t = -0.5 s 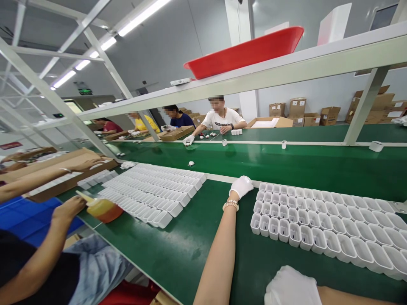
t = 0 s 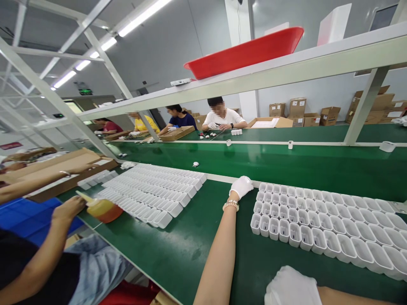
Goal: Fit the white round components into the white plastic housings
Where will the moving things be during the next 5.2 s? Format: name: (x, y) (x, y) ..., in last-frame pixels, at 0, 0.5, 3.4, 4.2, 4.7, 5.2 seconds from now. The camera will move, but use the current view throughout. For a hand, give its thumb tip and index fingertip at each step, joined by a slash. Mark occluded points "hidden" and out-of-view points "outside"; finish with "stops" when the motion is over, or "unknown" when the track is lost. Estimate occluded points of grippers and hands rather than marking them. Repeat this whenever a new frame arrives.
white round component: (196, 164) (196, 164) (196, 164) (231, 175) (246, 178) hidden
white plastic housing: hidden hidden hidden hidden (224, 167) (288, 194)
left hand: (244, 202)/(243, 200) (244, 202)/(243, 200) (245, 183)/(246, 182) unknown
right hand: outside/(264, 303) outside/(261, 302) (248, 252)/(248, 254) (232, 167)/(233, 165) (263, 184)/(263, 161) (308, 210)/(316, 178)

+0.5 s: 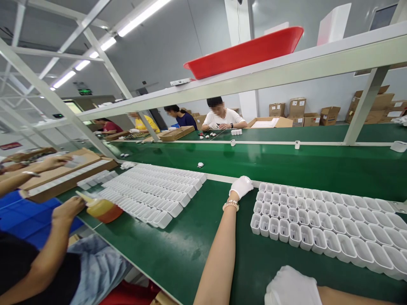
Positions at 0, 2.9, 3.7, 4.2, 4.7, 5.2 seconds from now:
white round component: (200, 165) (200, 165) (232, 175) (247, 178) hidden hidden
white plastic housing: hidden hidden hidden (224, 167) (288, 194) (284, 194)
left hand: (244, 202)/(243, 200) (245, 183)/(246, 182) unknown
right hand: outside/(261, 302) (247, 252)/(248, 254) (232, 167)/(233, 165) (263, 184)/(263, 161) (308, 210)/(316, 179) (310, 205)/(307, 181)

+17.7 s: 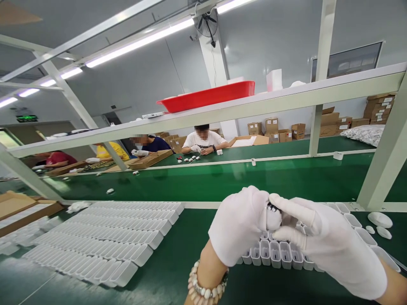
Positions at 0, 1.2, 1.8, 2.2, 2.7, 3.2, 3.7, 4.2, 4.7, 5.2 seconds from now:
white plastic housing: (264, 216) (268, 222) (285, 187) hidden hidden hidden (301, 209) stops
white round component: hidden hidden (272, 198) (272, 198) (264, 203) (251, 211) (243, 256) (243, 252) (248, 252) (250, 252)
white plastic housing: hidden hidden (237, 234) (237, 234) (237, 234) (235, 225) (251, 245) (250, 246) (251, 249) (253, 250)
left hand: (263, 205)/(262, 209) (272, 221)/(268, 212) (238, 209)/(237, 191) (239, 229)/(238, 219) (237, 225)/(237, 214) (233, 230)/(230, 223) (249, 254)/(252, 233) (248, 254)/(250, 232) (252, 255)/(254, 232) (253, 258)/(254, 236)
right hand: (275, 220)/(263, 198) (266, 226)/(258, 212) (280, 185)/(280, 169) (288, 181)/(290, 180) unknown

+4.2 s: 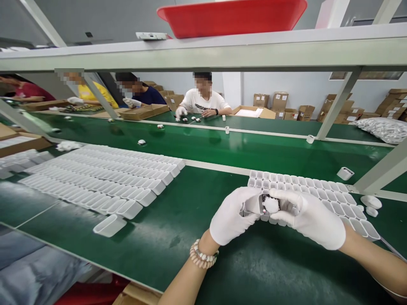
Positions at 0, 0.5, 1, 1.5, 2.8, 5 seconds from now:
white plastic housing: (254, 205) (255, 207) (257, 208) (262, 211) (279, 171) (318, 174)
left hand: (255, 210)/(263, 192) (259, 211)/(267, 193) (260, 214)/(266, 196) (264, 216)/(267, 196) (232, 197)/(242, 194) unknown
right hand: (273, 213)/(259, 199) (272, 214)/(273, 217) (266, 218)/(262, 205) (261, 219)/(259, 211) (274, 164)/(274, 160) (258, 265)/(273, 272)

